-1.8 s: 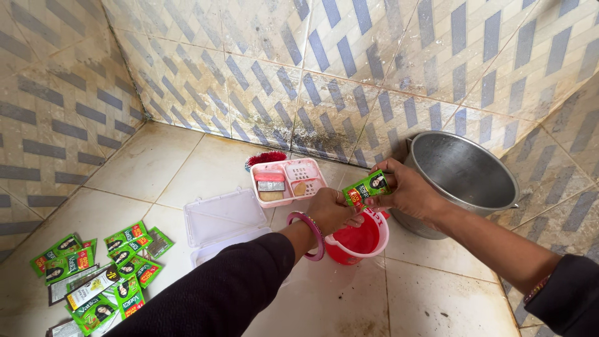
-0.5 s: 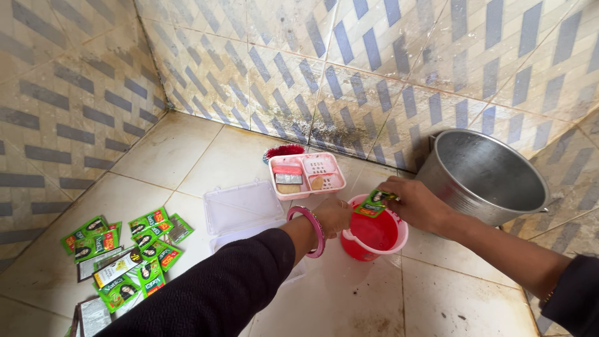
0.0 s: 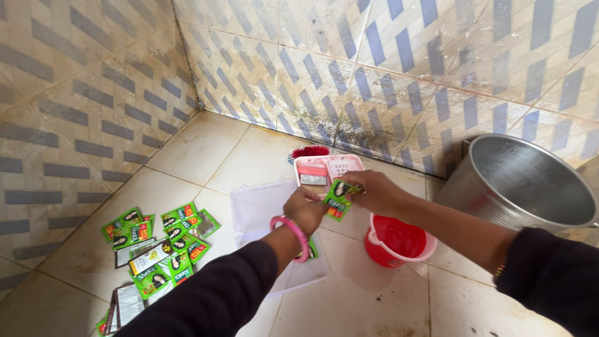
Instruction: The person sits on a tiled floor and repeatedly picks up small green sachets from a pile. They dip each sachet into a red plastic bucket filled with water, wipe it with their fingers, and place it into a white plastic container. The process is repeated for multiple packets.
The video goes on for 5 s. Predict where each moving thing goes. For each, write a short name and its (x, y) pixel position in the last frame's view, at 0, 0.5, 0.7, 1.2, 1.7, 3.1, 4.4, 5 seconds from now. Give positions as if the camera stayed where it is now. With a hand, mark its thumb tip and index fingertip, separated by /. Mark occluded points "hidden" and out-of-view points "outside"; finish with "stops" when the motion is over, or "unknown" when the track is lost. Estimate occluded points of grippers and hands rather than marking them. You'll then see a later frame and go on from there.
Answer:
green shampoo sachet: (340, 198) (308, 230) (307, 239) (304, 241) (301, 238) (303, 239) stops
left hand: (331, 206)/(317, 201) (301, 242)/(299, 239) (301, 250)/(299, 246) (301, 254)/(293, 241) (291, 247)/(289, 234) (294, 247)/(293, 242) (185, 272)/(189, 269) (192, 249)/(179, 245)
right hand: (348, 198)/(338, 182) (316, 222)/(313, 204) (319, 232)/(315, 217) (320, 238)/(309, 232) (316, 245)/(299, 240) (324, 249)/(304, 238) (205, 278)/(194, 270) (197, 258)/(195, 253)

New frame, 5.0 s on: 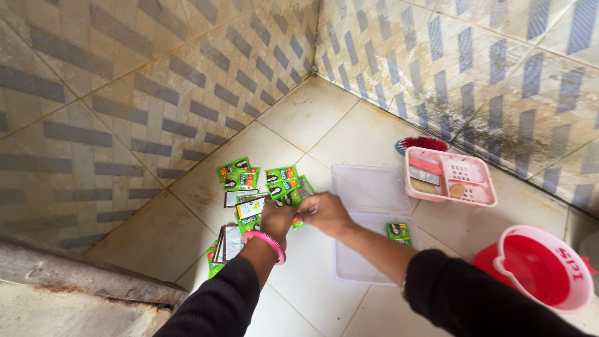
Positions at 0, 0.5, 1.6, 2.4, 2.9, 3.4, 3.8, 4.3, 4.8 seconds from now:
green shampoo sachet: (295, 214) (380, 190) (541, 245) (525, 247) (515, 247) (535, 238) (531, 237) (530, 238) (533, 241)
left hand: (295, 209)/(281, 202) (364, 180)/(362, 180) (519, 218)/(515, 215) (496, 258)/(493, 261) (508, 223)/(504, 221) (509, 241)/(506, 245) (501, 233)/(504, 242) (496, 230)/(499, 237) (503, 236)/(507, 244)
right hand: (301, 219)/(299, 213) (389, 197)/(390, 179) (554, 224)/(545, 222) (490, 264)/(487, 253) (520, 241)/(505, 238) (552, 234)/(543, 226) (526, 237)/(529, 231) (527, 243)/(532, 234) (524, 239)/(542, 239)

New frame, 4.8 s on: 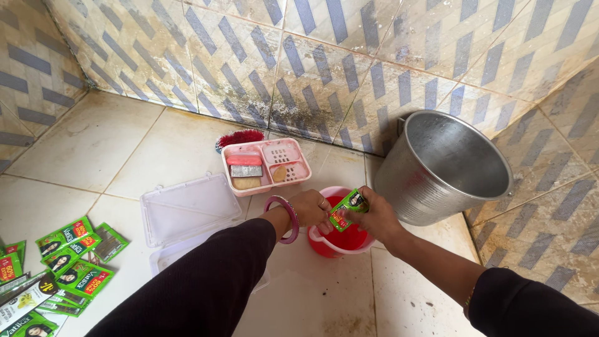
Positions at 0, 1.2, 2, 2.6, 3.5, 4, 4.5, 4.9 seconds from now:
green shampoo sachet: (347, 210) (332, 226) (333, 225) (339, 212) (336, 211) (344, 212) (343, 212) (333, 206)
left hand: (326, 215)/(332, 220) (318, 213)/(326, 214) (321, 216)/(325, 213) (329, 217)/(324, 219) (325, 206)/(324, 206) (327, 210)/(332, 205) (326, 194)/(325, 203) (321, 207)/(325, 204)
right hand: (339, 213)/(352, 206) (340, 224)/(333, 212) (337, 218)/(332, 218) (346, 200)/(349, 199) (341, 220)/(330, 207) (343, 221)/(342, 224) (343, 218)/(342, 219) (349, 214)/(335, 207)

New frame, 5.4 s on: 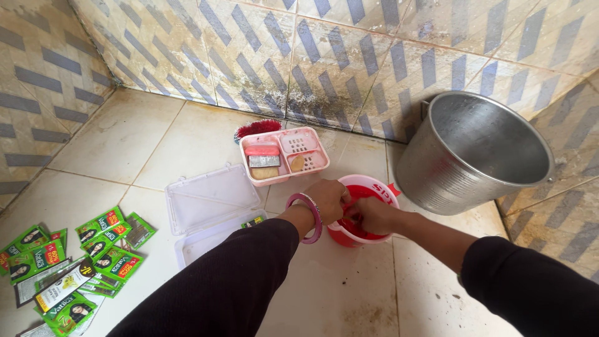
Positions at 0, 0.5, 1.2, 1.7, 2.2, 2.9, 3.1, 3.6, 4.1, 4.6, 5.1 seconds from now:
green shampoo sachet: (359, 204) (364, 207) (368, 205) (368, 198) (375, 199) (391, 225) (390, 224) (391, 223) (387, 211) (355, 197) (284, 202)
left hand: (337, 209)/(345, 205) (348, 208)/(346, 206) (343, 202)/(350, 200) (342, 196)/(350, 195) (346, 200)/(346, 195) (343, 211)/(338, 209) (344, 220)/(334, 213) (341, 216)/(332, 211) (332, 207)/(321, 207) (293, 212)/(317, 209) (276, 201)/(278, 199)
right hand: (363, 225)/(345, 222) (368, 202)/(361, 198) (375, 196)/(367, 192) (382, 193)/(372, 189) (385, 193)/(379, 188) (391, 209)/(379, 201) (392, 211)/(380, 205) (392, 209)/(381, 201) (388, 199)/(381, 192) (366, 186)/(361, 184) (304, 210)/(296, 194)

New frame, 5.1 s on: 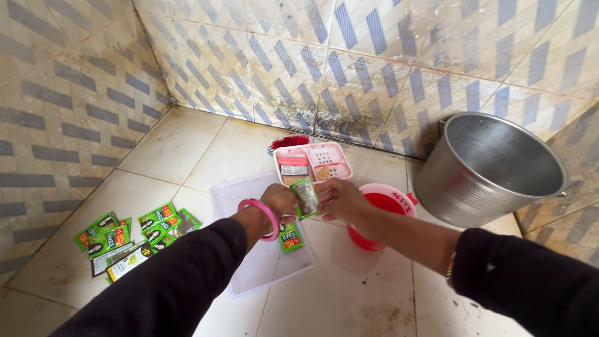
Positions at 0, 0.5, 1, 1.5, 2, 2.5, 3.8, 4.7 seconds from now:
green shampoo sachet: (305, 198) (284, 230) stops
left hand: (298, 201)/(300, 200) (274, 230)/(276, 228) (283, 234)/(283, 228) (287, 237)/(284, 235) (284, 236)/(287, 233) (284, 239)/(283, 234) (175, 228)/(174, 235) (178, 245)/(185, 237)
right hand: (322, 207)/(316, 194) (300, 238)/(295, 226) (295, 239)/(286, 236) (304, 238)/(292, 236) (307, 240)/(297, 234) (303, 237)/(291, 229) (206, 248)/(193, 245) (204, 251)/(180, 245)

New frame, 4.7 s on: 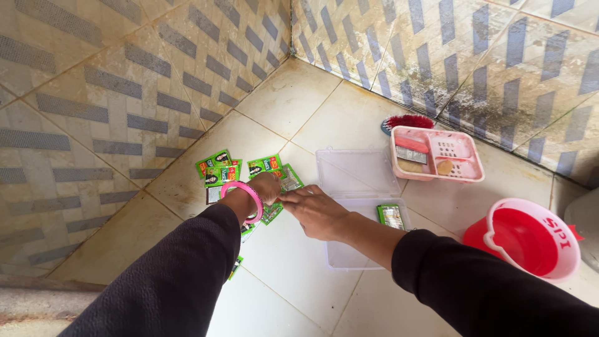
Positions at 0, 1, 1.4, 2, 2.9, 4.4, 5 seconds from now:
green shampoo sachet: hidden (303, 188) (378, 177) (479, 194) (509, 223) (502, 233) (523, 225)
left hand: (266, 199)/(273, 194) (290, 185)/(296, 179) (366, 172)/(366, 166) (459, 197)/(455, 185) (487, 228)/(485, 229) (485, 232)/(481, 223) (494, 229)/(484, 213)
right hand: (305, 216)/(283, 204) (313, 184)/(306, 179) (379, 173)/(382, 148) (475, 188)/(475, 173) (501, 213)/(498, 201) (495, 238)/(476, 208) (514, 216)/(510, 207)

